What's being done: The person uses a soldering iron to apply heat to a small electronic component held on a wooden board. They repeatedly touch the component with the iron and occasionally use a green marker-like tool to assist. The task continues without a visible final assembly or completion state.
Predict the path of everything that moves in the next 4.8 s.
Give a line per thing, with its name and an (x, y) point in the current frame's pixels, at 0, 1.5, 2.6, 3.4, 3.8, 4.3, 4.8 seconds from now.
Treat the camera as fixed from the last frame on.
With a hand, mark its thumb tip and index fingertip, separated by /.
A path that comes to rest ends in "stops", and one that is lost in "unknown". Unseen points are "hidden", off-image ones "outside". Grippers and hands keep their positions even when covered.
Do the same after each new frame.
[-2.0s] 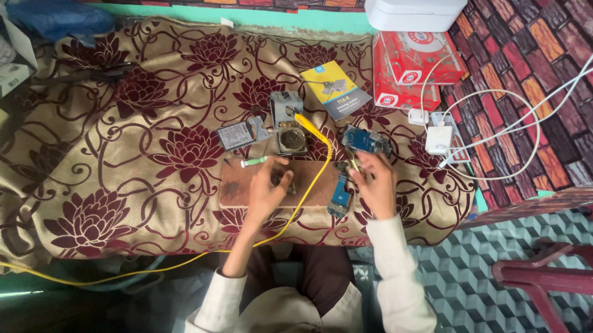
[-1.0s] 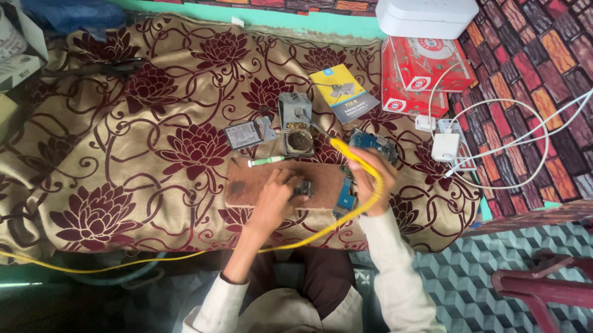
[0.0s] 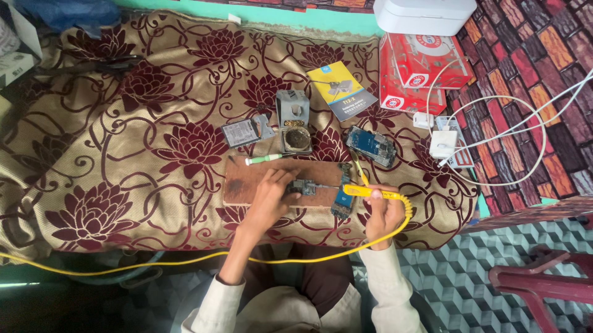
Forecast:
yellow soldering iron: (356, 191) (355, 209) (350, 215) (345, 213) (346, 213) (346, 213) (342, 218)
left hand: (298, 196)/(298, 169) (293, 200)/(294, 182) stops
right hand: (377, 193)/(372, 188) (359, 202)/(358, 208) (347, 213)/(345, 207) (342, 211)/(342, 207) (343, 210)/(343, 206) (344, 211)/(344, 207) (339, 217)/(342, 216)

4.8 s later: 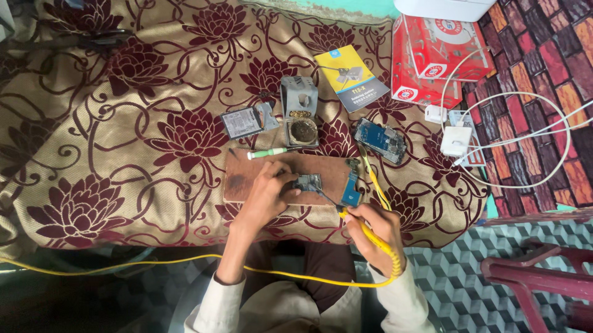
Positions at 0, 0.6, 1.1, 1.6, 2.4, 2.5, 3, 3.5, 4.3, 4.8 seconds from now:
yellow soldering iron: (352, 219) (353, 214) (370, 215) (349, 217) (339, 224) (337, 228) (337, 232) (336, 234) (334, 236) (332, 238)
right hand: (348, 218)/(351, 216) (350, 212)/(352, 210) (374, 213)/(369, 208) (345, 214)/(347, 209) (333, 220)/(339, 228) (334, 224)/(337, 228) (335, 229)/(337, 224) (336, 234)/(336, 226) (336, 236)/(336, 231) (333, 239)/(335, 235)

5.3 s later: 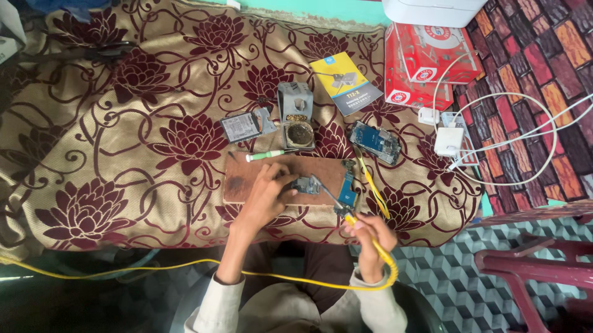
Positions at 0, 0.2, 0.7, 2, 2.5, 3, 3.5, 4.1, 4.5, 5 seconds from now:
yellow soldering iron: (355, 224) (366, 218) (371, 218) (365, 213) (369, 211) (364, 221) (366, 218) (366, 217) (365, 216) (368, 210)
left hand: (294, 194)/(296, 176) (287, 191)/(297, 170) (314, 199)/(291, 153) (304, 206)/(310, 158) (303, 204)/(301, 162) (289, 202)/(301, 165) (296, 200)/(300, 165) (293, 194)/(293, 161) stops
right hand: (360, 225)/(357, 216) (372, 218)/(368, 208) (376, 219)/(373, 211) (368, 213)/(364, 207) (373, 209)/(367, 203) (367, 220)/(363, 215) (369, 216)/(364, 214) (367, 217)/(363, 212) stops

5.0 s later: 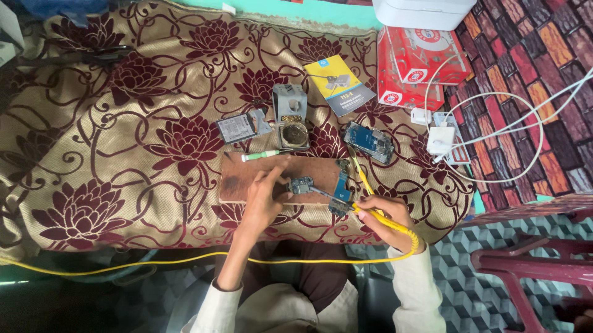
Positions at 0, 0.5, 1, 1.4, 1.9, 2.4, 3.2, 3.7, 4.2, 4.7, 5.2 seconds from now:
yellow soldering iron: (363, 210) (363, 210) (365, 207) (364, 209) (363, 209) (358, 213) (328, 158) (359, 202) (360, 216) (356, 218) (350, 230)
right hand: (364, 215)/(362, 209) (365, 212)/(361, 207) (367, 205)/(365, 210) (368, 206)/(365, 210) (368, 206)/(364, 209) (358, 217)/(355, 210) (327, 157)/(325, 154) (363, 201)/(357, 197) (363, 217)/(358, 211) (354, 222)/(353, 216) (346, 234)/(343, 224)

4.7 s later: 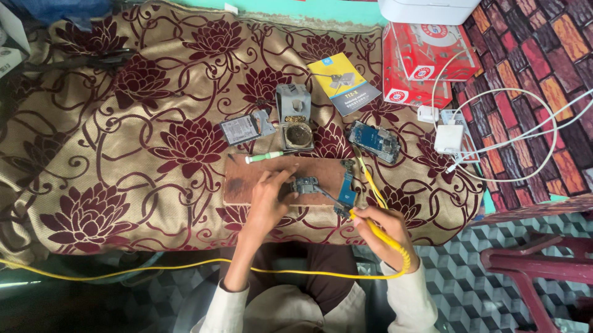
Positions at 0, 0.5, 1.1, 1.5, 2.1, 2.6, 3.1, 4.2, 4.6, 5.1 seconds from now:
yellow soldering iron: (360, 218) (354, 232) (362, 225) (367, 211) (364, 206) (361, 210) (360, 216) stops
right hand: (358, 223)/(358, 217) (350, 236)/(347, 226) (360, 232)/(360, 223) (368, 217)/(364, 209) (361, 207)/(363, 202) (359, 208)/(363, 211) (357, 210)/(366, 217) (360, 215)/(366, 221) (362, 214)/(371, 222) (363, 212)/(372, 221)

